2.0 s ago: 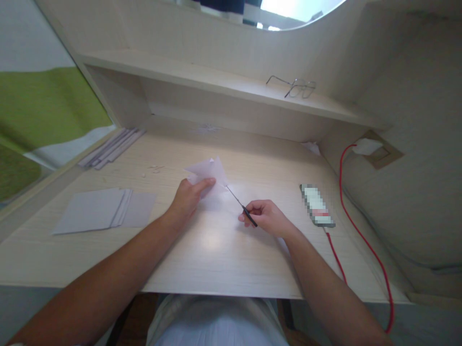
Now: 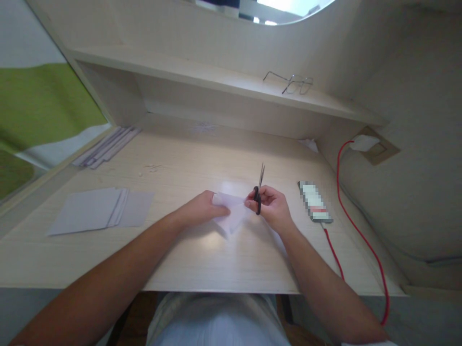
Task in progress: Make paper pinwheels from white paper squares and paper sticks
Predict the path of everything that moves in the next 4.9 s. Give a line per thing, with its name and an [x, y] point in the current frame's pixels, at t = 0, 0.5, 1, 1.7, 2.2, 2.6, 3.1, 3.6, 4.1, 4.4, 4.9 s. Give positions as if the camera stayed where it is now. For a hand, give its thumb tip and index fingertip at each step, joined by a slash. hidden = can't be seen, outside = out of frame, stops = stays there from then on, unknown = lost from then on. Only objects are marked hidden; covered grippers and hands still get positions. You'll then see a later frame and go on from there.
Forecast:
white paper square with diagonal cuts: [231, 212] [230, 210] [233, 194] [215, 182] [207, 174] [208, 174] [207, 175] [207, 174] [207, 174] [207, 174] [209, 178]
black-handled scissors: [259, 189] [259, 189] [264, 185] [248, 193] [242, 205] [243, 205] [242, 205] [243, 205] [243, 205] [243, 205] [255, 195]
left hand: [228, 214]/[229, 215] [228, 211]/[226, 213] [228, 195]/[227, 188] [220, 184]/[219, 181] [212, 176]/[210, 170] [212, 176]/[210, 169] [213, 176]/[212, 170] [213, 177]/[212, 171] [213, 176]/[211, 171] [213, 176]/[211, 171] [216, 180]/[213, 177]
right hand: [243, 204]/[250, 199] [244, 204]/[250, 197] [248, 196]/[255, 193] [239, 202]/[243, 203] [240, 217]/[239, 217] [239, 216]/[240, 217] [238, 216]/[241, 218] [238, 217]/[241, 218] [238, 216]/[243, 219] [237, 216]/[244, 219] [255, 207]/[260, 208]

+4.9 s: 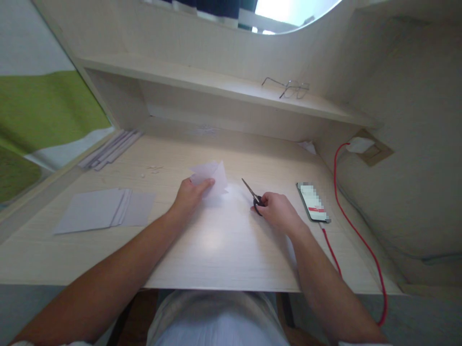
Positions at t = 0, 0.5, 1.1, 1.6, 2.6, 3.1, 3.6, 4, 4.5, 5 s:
white paper square with diagonal cuts: [210, 179] [217, 185] [217, 187] [216, 185] [164, 154] [170, 156] [184, 163] [223, 191] [227, 199] [226, 199]
small thin toothpick-like pin: hidden hidden hidden hidden hidden hidden hidden [242, 179] [237, 185] [241, 189]
left hand: [217, 181]/[213, 178] [221, 188]/[218, 188] [223, 188]/[218, 189] [220, 187]/[218, 187] [166, 153]/[164, 151] [172, 156]/[167, 152] [186, 163]/[185, 162] [226, 191]/[225, 194] [233, 197]/[230, 199] [230, 194]/[224, 200]
right hand: [255, 207]/[260, 208] [263, 213]/[267, 214] [263, 206]/[264, 208] [259, 195]/[261, 196] unknown

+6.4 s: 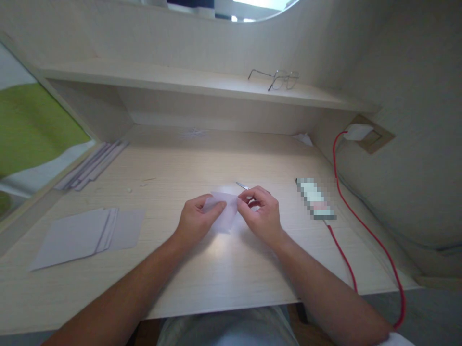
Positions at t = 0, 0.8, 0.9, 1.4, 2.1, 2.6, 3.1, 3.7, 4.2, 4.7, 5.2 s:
white paper square with diagonal cuts: [224, 210] [225, 210] [223, 211] [217, 221] [214, 230] stops
left hand: [224, 204]/[221, 211] [224, 203]/[221, 204] [221, 202]/[218, 190] [223, 206]/[224, 210] [222, 206]/[222, 209] [224, 208]/[223, 211] [225, 207]/[224, 207] [224, 208]/[223, 207] [225, 207]/[224, 207] [226, 208]/[226, 205] [227, 207]/[224, 203]
right hand: [240, 202]/[239, 202] [242, 199]/[240, 203] [239, 201]/[238, 205] [234, 207]/[229, 207] [230, 210]/[229, 207] stops

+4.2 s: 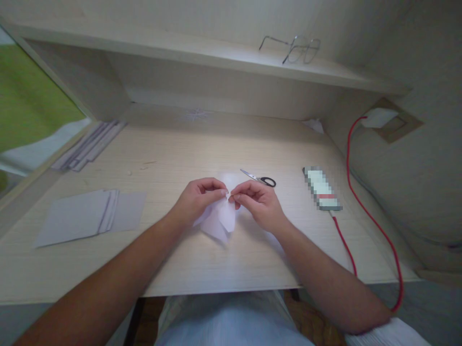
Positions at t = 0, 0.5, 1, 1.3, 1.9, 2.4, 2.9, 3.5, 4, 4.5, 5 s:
white paper square with diagonal cuts: [218, 216] [219, 216] [219, 215] [218, 214] [219, 214] [219, 215] [218, 214] [216, 214] [218, 213] [219, 211] [219, 206]

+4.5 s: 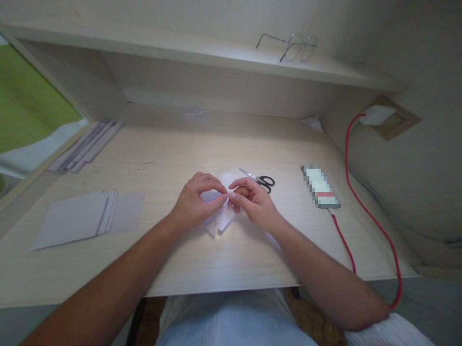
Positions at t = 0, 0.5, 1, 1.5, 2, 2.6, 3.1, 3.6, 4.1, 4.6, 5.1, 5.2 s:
white paper square with diagonal cuts: [218, 210] [218, 206] [220, 203] [223, 200] [223, 198] [221, 201] [222, 208] [222, 209] [220, 210] [216, 209] stops
small thin toothpick-like pin: [230, 195] [229, 197] [231, 206] [230, 208] [235, 194] [235, 192] [231, 193] [232, 192] [230, 194] stops
left hand: [226, 194]/[228, 196] [226, 194]/[226, 194] [216, 195]/[223, 178] [220, 195]/[222, 189] [222, 189]/[223, 190] [222, 189]/[229, 191] [226, 192]/[228, 196] [228, 193]/[230, 195] [228, 193]/[228, 199] [225, 191]/[219, 194] [223, 192]/[224, 193] [223, 193]/[224, 193]
right hand: [229, 195]/[231, 190] [230, 197]/[232, 192] [238, 205]/[234, 206] [240, 206]/[234, 209] [236, 194]/[237, 191] [240, 192]/[236, 189] [238, 192]/[234, 189] [237, 193]/[233, 191] [236, 195]/[232, 194] [231, 197]/[231, 194] stops

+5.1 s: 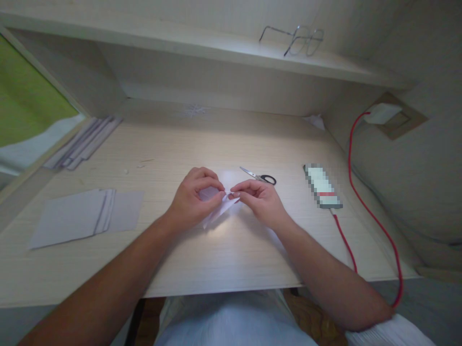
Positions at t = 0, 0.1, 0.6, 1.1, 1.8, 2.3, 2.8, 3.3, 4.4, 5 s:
white paper square with diagonal cuts: [217, 206] [217, 206] [216, 202] [217, 202] [218, 208] [218, 208] [217, 206] [218, 205] [217, 199] [217, 195]
left hand: [224, 192]/[225, 193] [224, 192]/[224, 193] [229, 195]/[229, 193] [224, 192]/[224, 188] [223, 192]/[225, 193] [225, 193]/[226, 193] [226, 191]/[223, 192] [224, 187]/[219, 190] [224, 192]/[226, 192] [211, 182]/[214, 178]

